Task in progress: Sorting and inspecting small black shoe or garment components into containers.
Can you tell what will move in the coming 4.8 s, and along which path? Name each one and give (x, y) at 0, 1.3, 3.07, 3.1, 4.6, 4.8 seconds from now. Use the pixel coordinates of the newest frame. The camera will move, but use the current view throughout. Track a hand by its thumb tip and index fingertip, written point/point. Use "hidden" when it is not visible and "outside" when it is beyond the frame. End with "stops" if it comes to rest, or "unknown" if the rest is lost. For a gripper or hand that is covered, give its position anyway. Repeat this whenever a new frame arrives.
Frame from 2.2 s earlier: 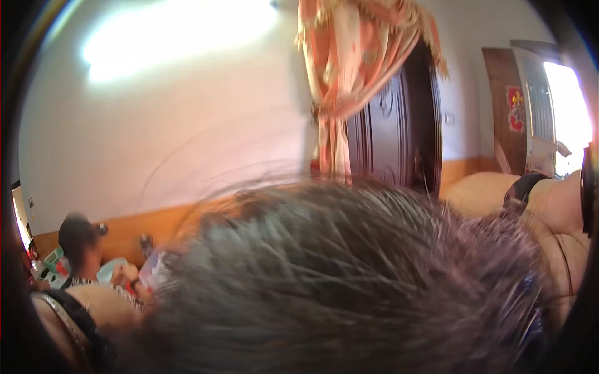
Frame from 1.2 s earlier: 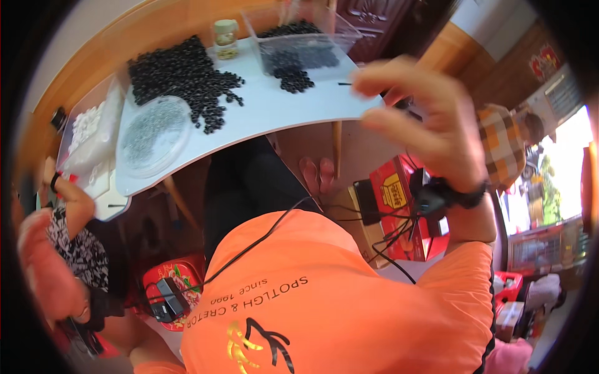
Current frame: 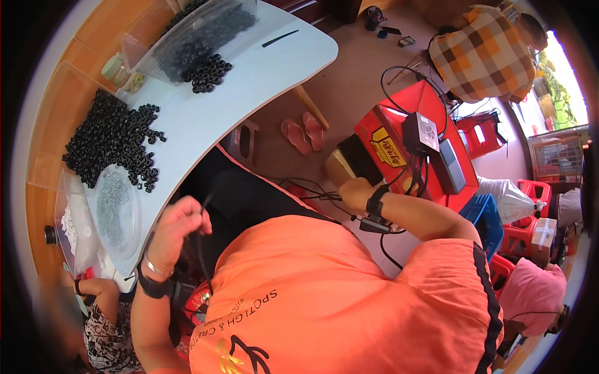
left hand: (201, 216)/(201, 223) (110, 229)/(122, 225) (149, 183)/(159, 167) (150, 184)/(159, 169) (84, 221)/(77, 216) (80, 233)/(76, 221)
right hand: (349, 200)/(349, 198) (259, 175)/(240, 154) (94, 149)/(100, 145) (95, 150)/(101, 146) (140, 264)/(153, 259) (142, 277)/(147, 268)

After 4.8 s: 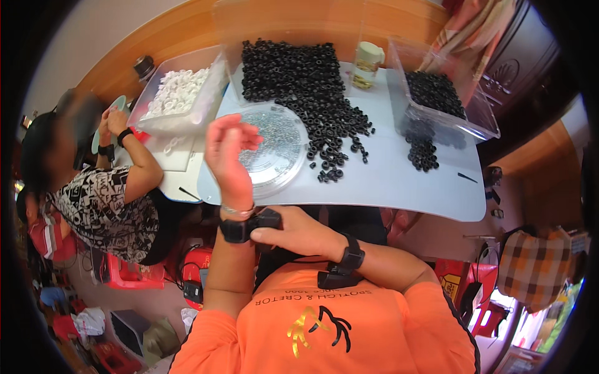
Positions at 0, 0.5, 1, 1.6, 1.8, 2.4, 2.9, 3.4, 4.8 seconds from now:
left hand: (235, 132)/(239, 117) (198, 189)/(196, 176) (229, 187)/(211, 164) (216, 185)/(203, 165) (218, 179)/(202, 162) unknown
right hand: (256, 236)/(255, 226) (370, 183)/(373, 166) (364, 191)/(376, 164) (362, 192)/(374, 165) (365, 188)/(376, 161) (368, 189)/(379, 161) (519, 245)/(560, 99) unknown

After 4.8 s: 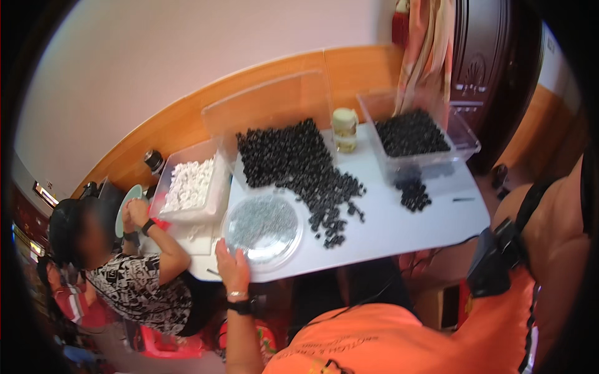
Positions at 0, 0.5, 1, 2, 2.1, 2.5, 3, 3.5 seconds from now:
left hand: (239, 254)/(221, 242) (238, 256)/(225, 248) (242, 254)/(225, 242) (240, 264)/(228, 248) stops

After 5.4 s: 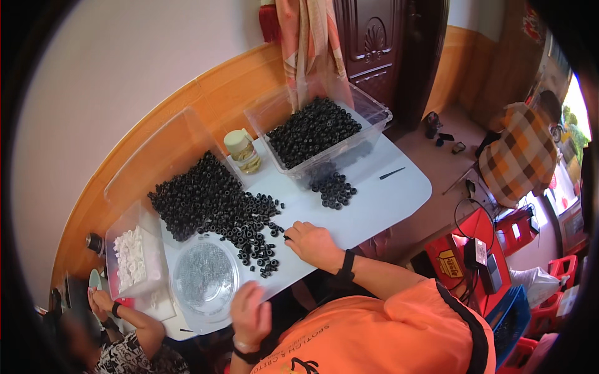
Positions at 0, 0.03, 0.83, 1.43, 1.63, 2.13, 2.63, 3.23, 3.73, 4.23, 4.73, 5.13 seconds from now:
left hand: (260, 307)/(252, 291) (271, 305)/(264, 289) (275, 298)/(269, 283) (279, 299)/(272, 283) (283, 288)/(276, 271) (287, 288)/(274, 268) stops
right hand: (289, 244)/(290, 237) (289, 244)/(290, 237) (292, 242)/(291, 234) (292, 265)/(291, 259) (275, 264)/(272, 259) (274, 209)/(265, 193) (273, 217)/(262, 203) (273, 219)/(269, 212) (269, 205)/(267, 198) (307, 248)/(307, 232) (283, 241)/(286, 236) (273, 205)/(268, 198)

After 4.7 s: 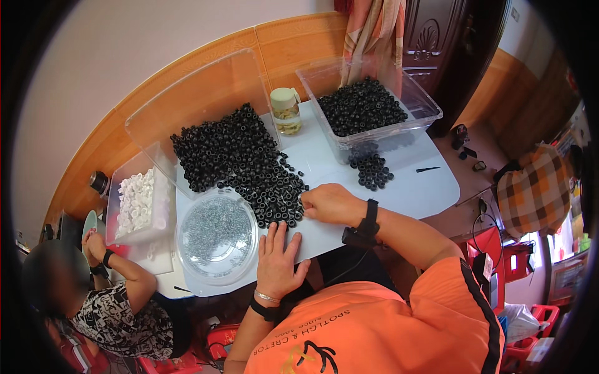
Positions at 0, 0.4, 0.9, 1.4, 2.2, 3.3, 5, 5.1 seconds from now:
right hand: (310, 213)/(313, 208) (304, 173)/(300, 166) (309, 170)/(302, 161) (306, 199)/(305, 191) (283, 157)/(287, 152) (312, 236)/(319, 236) (330, 199)/(325, 197) (324, 208)/(321, 206)

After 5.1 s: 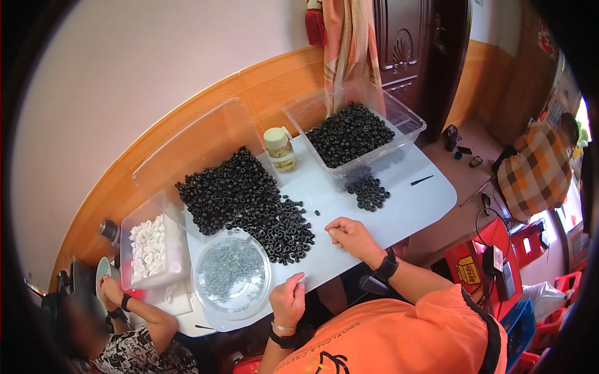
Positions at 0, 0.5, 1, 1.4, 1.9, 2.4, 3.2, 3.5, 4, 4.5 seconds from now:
left hand: (301, 284)/(302, 276) (307, 282)/(306, 275) (301, 285)/(301, 278) (257, 310)/(253, 304) (251, 312)/(245, 307) (254, 316)/(249, 312) (251, 316)/(246, 311) (252, 316)/(247, 310) (248, 317)/(243, 310) (254, 316)/(252, 309)
right hand: (329, 233)/(326, 232) (327, 243)/(325, 240) (327, 247)/(324, 244) (329, 246)/(326, 242) (299, 200)/(295, 183) (276, 173)/(285, 165) (283, 168)/(285, 164) (285, 180)/(288, 168) (321, 227)/(316, 217) (355, 220)/(352, 212)

